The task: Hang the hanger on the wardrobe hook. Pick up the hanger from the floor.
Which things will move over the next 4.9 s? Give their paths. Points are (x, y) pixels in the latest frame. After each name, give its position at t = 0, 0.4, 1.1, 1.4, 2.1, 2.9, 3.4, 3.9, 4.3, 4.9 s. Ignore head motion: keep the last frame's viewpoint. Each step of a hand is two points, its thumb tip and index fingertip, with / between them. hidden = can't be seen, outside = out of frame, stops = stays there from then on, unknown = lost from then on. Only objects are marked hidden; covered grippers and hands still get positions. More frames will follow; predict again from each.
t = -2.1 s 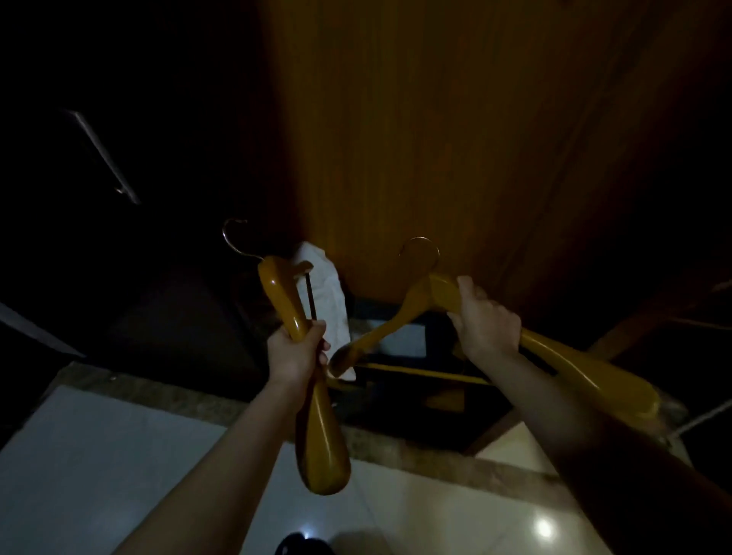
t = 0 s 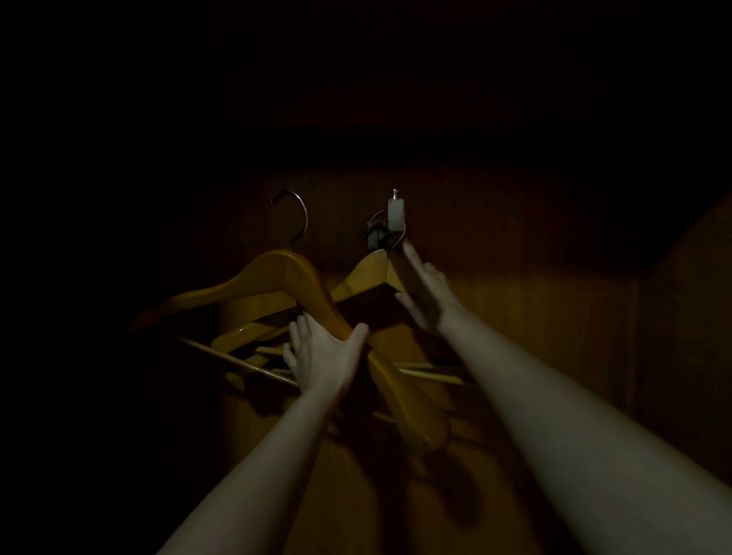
wide-shouldered wooden hanger: hidden (285, 314) outside outside (476, 339) (385, 291) (384, 297) (381, 319) hidden hidden

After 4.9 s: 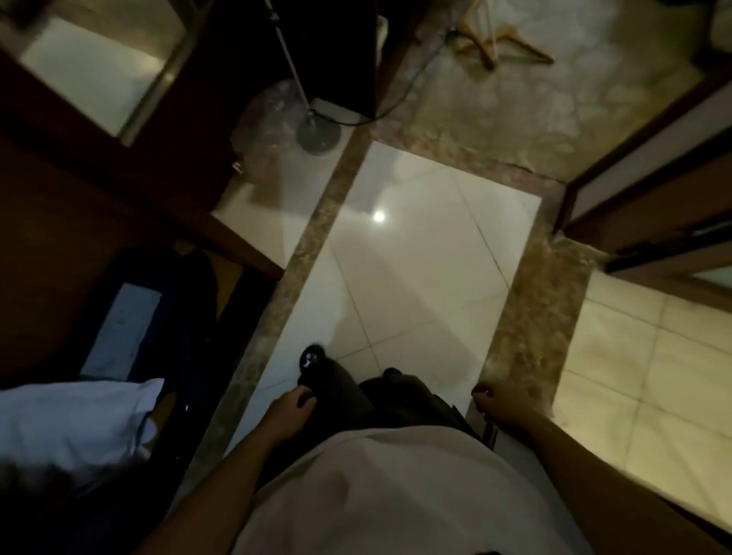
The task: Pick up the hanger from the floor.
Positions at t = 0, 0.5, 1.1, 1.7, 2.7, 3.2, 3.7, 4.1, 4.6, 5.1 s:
slim notched wooden hanger: (510, 39) (510, 39) (510, 39) (510, 39) (510, 39) (510, 39) (510, 39) (506, 36) (505, 43) (526, 18)
thick wooden hanger: (471, 29) (471, 29) (471, 29) (471, 29) (471, 29) (471, 29) (471, 29) (465, 26) (455, 31) (481, 3)
left hand: (311, 398)/(310, 396) (359, 272)/(357, 281) (379, 139)/(374, 153) (590, 35)/(583, 52) outside outside (510, 11)/(500, 18) (484, 31)/(468, 33) (469, 29)/(457, 34) (494, 2)/(495, 2)
right hand: (474, 395)/(474, 398) (492, 329)/(487, 335) (506, 120)/(497, 128) (664, 107)/(657, 125) outside outside (533, 10)/(531, 14) (511, 35)/(514, 29) (509, 38)/(514, 34) (530, 15)/(532, 9)

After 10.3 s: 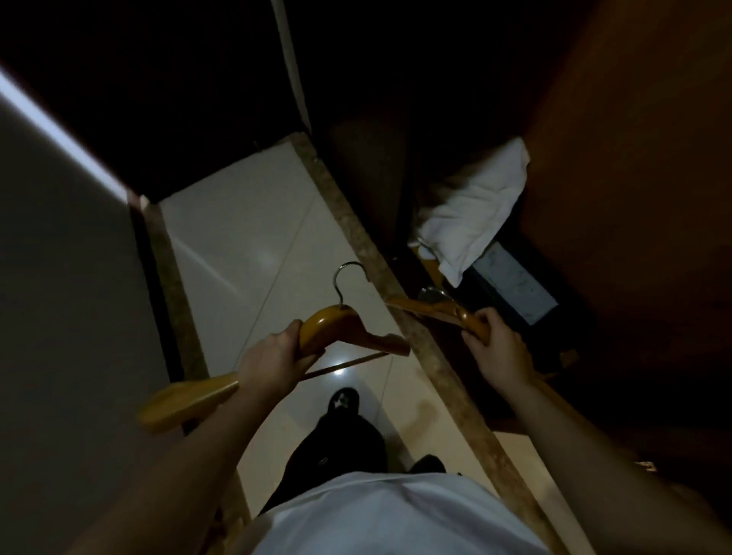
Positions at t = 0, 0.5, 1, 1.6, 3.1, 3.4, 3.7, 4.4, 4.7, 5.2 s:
slim notched wooden hanger: (455, 316) (563, 140) outside hidden hidden hidden hidden hidden hidden hidden
thick wooden hanger: (332, 328) (446, 140) outside hidden hidden hidden outside (670, 13) (650, 61) (657, 86)
left hand: (322, 347)/(303, 332) (426, 172)/(449, 113) outside unknown
right hand: (462, 332)/(470, 326) (562, 155)/(590, 138) outside unknown

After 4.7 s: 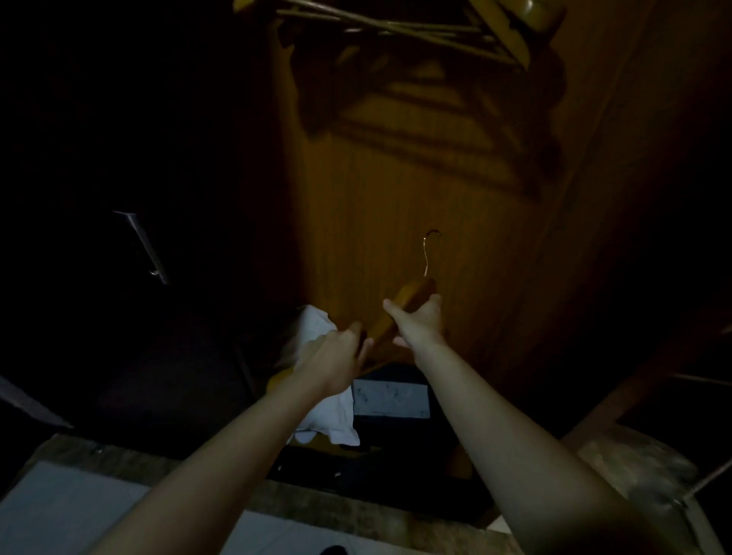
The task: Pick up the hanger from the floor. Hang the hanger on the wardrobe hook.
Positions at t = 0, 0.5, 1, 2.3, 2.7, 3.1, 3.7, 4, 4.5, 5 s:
thick wooden hanger: (414, 298) (423, 301) (417, 230) outside outside outside outside outside hidden hidden
left hand: (372, 335)/(360, 337) (369, 321)/(361, 309) (388, 257)/(379, 219) outside outside outside outside (393, 74)/(409, 43) (446, 355)/(450, 357) outside
right hand: (385, 302)/(420, 292) (416, 305)/(425, 289) (442, 249)/(427, 243) outside outside outside outside (427, 64)/(430, 42) (488, 377)/(482, 376) outside

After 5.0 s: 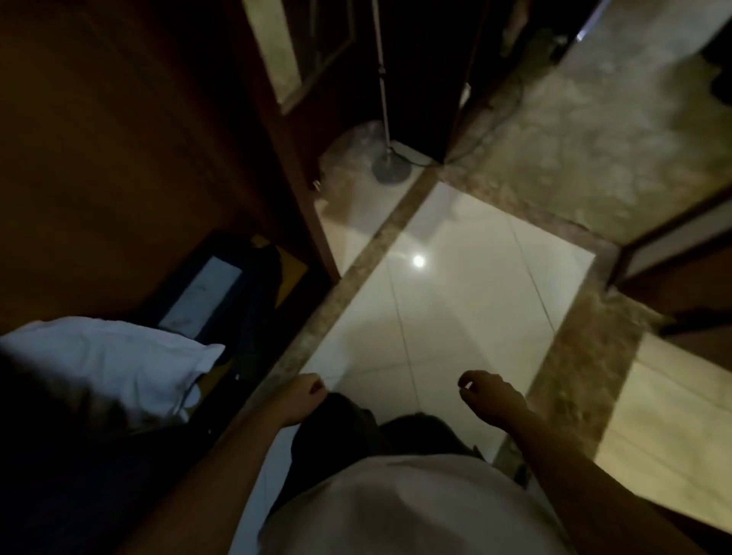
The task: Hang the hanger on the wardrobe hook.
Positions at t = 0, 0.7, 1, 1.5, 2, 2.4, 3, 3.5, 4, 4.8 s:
left hand: (323, 389)/(315, 401) (430, 354)/(426, 362) (467, 279)/(465, 288) (538, 200)/(540, 204) (670, 106)/(662, 118) (570, 82)/(572, 86) (628, 9)/(632, 10) outside outside outside
right hand: (459, 386)/(458, 384) (595, 457)/(598, 466) (607, 300)/(597, 307) (690, 200)/(677, 208) outside (680, 60)/(672, 74) (706, 11)/(710, 18) outside outside outside

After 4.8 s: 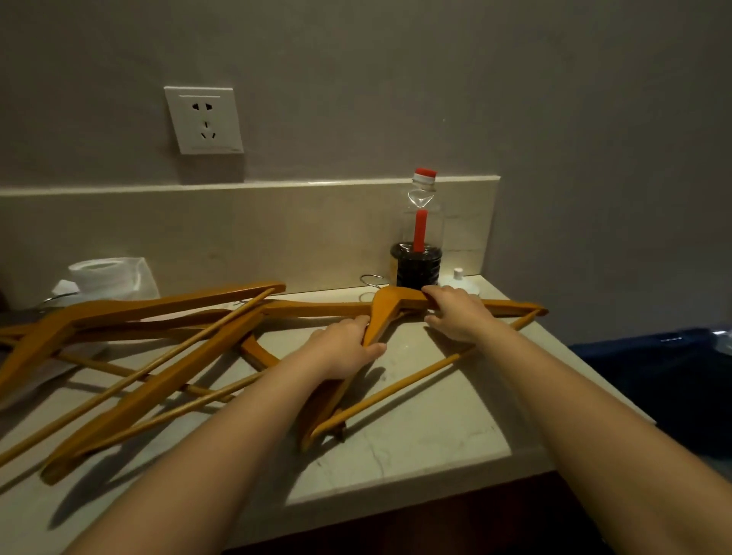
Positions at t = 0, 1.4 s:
notched wooden hanger: (396, 307) outside
left hand: (388, 343)/(375, 317) outside
right hand: (422, 313)/(420, 287) (196, 275)/(191, 255)

